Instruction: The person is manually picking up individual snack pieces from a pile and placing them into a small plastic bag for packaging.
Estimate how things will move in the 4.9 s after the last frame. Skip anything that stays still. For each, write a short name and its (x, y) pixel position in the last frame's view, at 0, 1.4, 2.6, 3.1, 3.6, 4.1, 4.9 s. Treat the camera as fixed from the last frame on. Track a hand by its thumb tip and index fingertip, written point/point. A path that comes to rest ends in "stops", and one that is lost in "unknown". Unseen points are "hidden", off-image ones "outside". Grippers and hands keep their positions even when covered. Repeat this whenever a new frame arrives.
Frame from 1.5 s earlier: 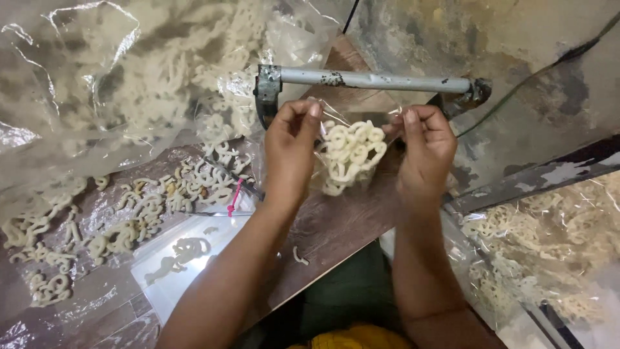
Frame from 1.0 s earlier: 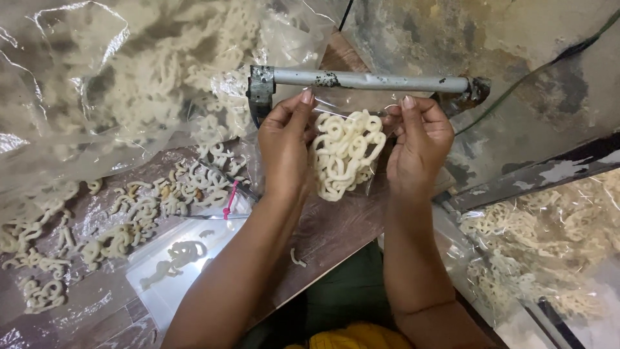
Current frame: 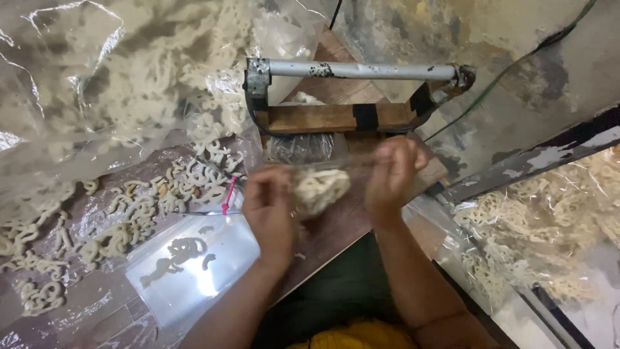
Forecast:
small clear bag of snacks: (322, 189) (553, 243) hidden hidden hidden hidden hidden
small clear plastic snack bag: hidden hidden (187, 260) (203, 262) (189, 249) (163, 275) outside
metal tongs with pink band: (228, 194) (228, 194) (228, 194) (228, 194) (228, 194) (228, 194) (40, 147)
left hand: (281, 172)/(283, 172) (383, 221)/(377, 192) (216, 295)/(217, 278) (189, 283)/(192, 281) (165, 267)/(169, 275) (138, 294)/(138, 275) outside
right hand: (382, 150)/(375, 161) (595, 229)/(595, 232) (236, 263)/(243, 256) (218, 248)/(219, 246) (184, 254)/(198, 237) (194, 256)/(189, 195) (43, 176)/(42, 144)

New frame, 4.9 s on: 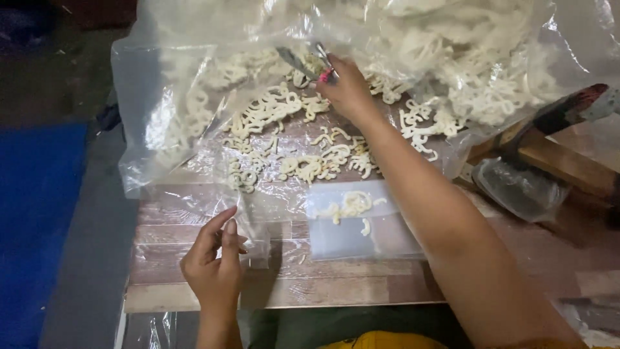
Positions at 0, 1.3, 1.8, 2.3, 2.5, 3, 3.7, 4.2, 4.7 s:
small clear plastic snack bag: (237, 223) (314, 172) (305, 167) (324, 165) (304, 179) (341, 164) (337, 144) (345, 145) (360, 149)
metal tongs with pink band: (315, 68) (377, 196) (381, 187) (394, 164) (388, 169) (388, 141) (429, 120) (433, 153) (450, 150)
left hand: (231, 226)/(233, 211) (293, 164)/(290, 145) (292, 154)/(297, 141) (308, 148)/(312, 141) (334, 161)/(336, 142) (328, 138)/(334, 125) (319, 125)/(320, 100) (340, 136)/(338, 110) (353, 145)/(351, 118)
right hand: (314, 91)/(322, 66) (384, 219)/(384, 192) (393, 210)/(394, 172) (406, 180)/(400, 159) (409, 182)/(398, 169) (422, 149)/(412, 141) (457, 144)/(445, 115) (454, 180)/(450, 142) (470, 174)/(456, 146)

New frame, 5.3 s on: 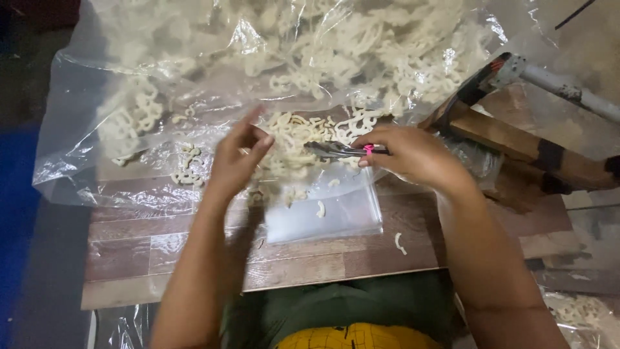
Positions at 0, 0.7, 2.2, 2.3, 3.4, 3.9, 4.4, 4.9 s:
small clear plastic snack bag: (281, 150) (266, 149) (239, 154) (241, 157) (253, 143) (208, 133) (207, 137) (190, 138)
metal tongs with pink band: (347, 150) (317, 125) (307, 131) (311, 133) (290, 72) (330, 147) (376, 177) (323, 180)
left hand: (271, 144)/(270, 117) (268, 163)/(242, 134) (224, 155)/(216, 128) (230, 159)/(214, 129) (264, 169)/(226, 126) (242, 152)/(182, 128) (240, 155)/(184, 135) (222, 148)/(162, 136)
right hand: (363, 160)/(356, 148) (333, 141)/(330, 118) (322, 148)/(315, 125) (327, 148)/(319, 125) (313, 92)/(301, 53) (343, 166)/(342, 137) (380, 198)/(389, 163) (327, 197)/(324, 160)

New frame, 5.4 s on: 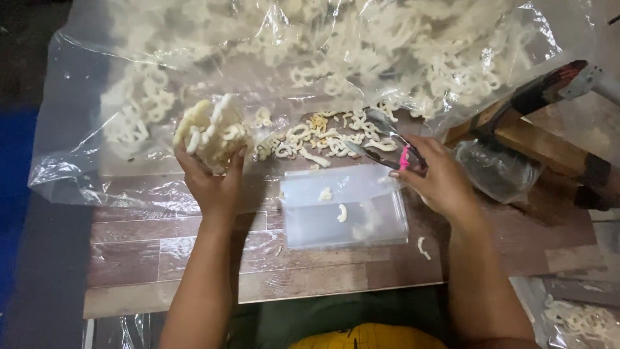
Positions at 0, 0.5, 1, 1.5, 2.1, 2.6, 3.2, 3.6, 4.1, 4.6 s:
small clear plastic snack bag: (212, 134) (225, 137) (227, 138) (235, 139) (262, 141) (252, 136) (219, 129) (274, 131) (291, 152) (415, 214)
metal tongs with pink band: (389, 148) (413, 176) (440, 189) (361, 154) (359, 86) (323, 71) (328, 139) (391, 97) (410, 175) (424, 174)
left hand: (245, 150)/(188, 135) (251, 155)/(199, 138) (253, 158)/(202, 139) (258, 157)/(204, 133) (279, 161)/(235, 126) (269, 158)/(223, 127) (249, 148)/(194, 131) (279, 153)/(237, 118) (313, 184)/(263, 135) (417, 262)/(400, 190)
right hand: (391, 182)/(399, 140) (422, 196)/(420, 166) (448, 207)/(444, 179) (371, 175)/(372, 144) (376, 116)/(364, 81) (346, 114)/(327, 58) (346, 152)/(338, 127) (402, 135)/(398, 94) (408, 194)/(421, 142) (435, 206)/(437, 197)

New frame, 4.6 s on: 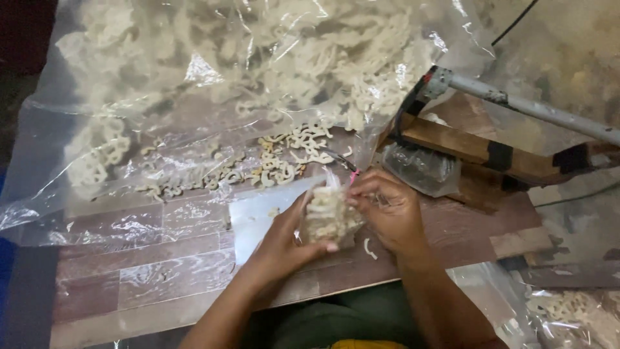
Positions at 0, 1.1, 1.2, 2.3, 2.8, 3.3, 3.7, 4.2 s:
small clear plastic snack bag: (327, 211) (431, 208) (431, 208) (479, 167) (477, 166) (461, 205) (423, 213) (405, 239)
left hand: (334, 255)/(316, 193) (419, 195)/(418, 189) (429, 197)/(429, 190) (463, 114)/(464, 116) (470, 105)/(464, 105) (459, 185)/(456, 181) (403, 190)/(402, 194) (407, 245)/(391, 221)
right hand: (342, 202)/(343, 194) (461, 190)/(453, 190) (464, 193)/(454, 192) (561, 140)/(551, 143) (559, 136)/(552, 139) (491, 178)/(478, 179) (458, 190)/(448, 204) (420, 248)/(435, 227)

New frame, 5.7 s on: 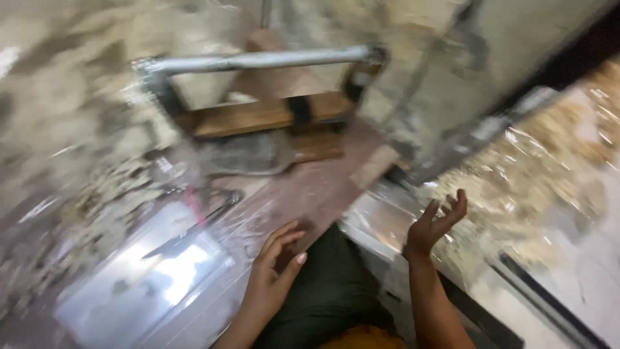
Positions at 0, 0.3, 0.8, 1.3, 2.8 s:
empty clear plastic bag: hidden hidden (34, 347) (34, 347) outside
left hand: (302, 253)/(303, 235) (210, 286)/(210, 268) (173, 304)/(165, 286) (156, 300)/(160, 300) (118, 323)/(117, 307)
right hand: (437, 201)/(457, 192) (245, 262)/(252, 256) (184, 284)/(181, 272) (186, 274)/(183, 270) (145, 295)/(137, 290)

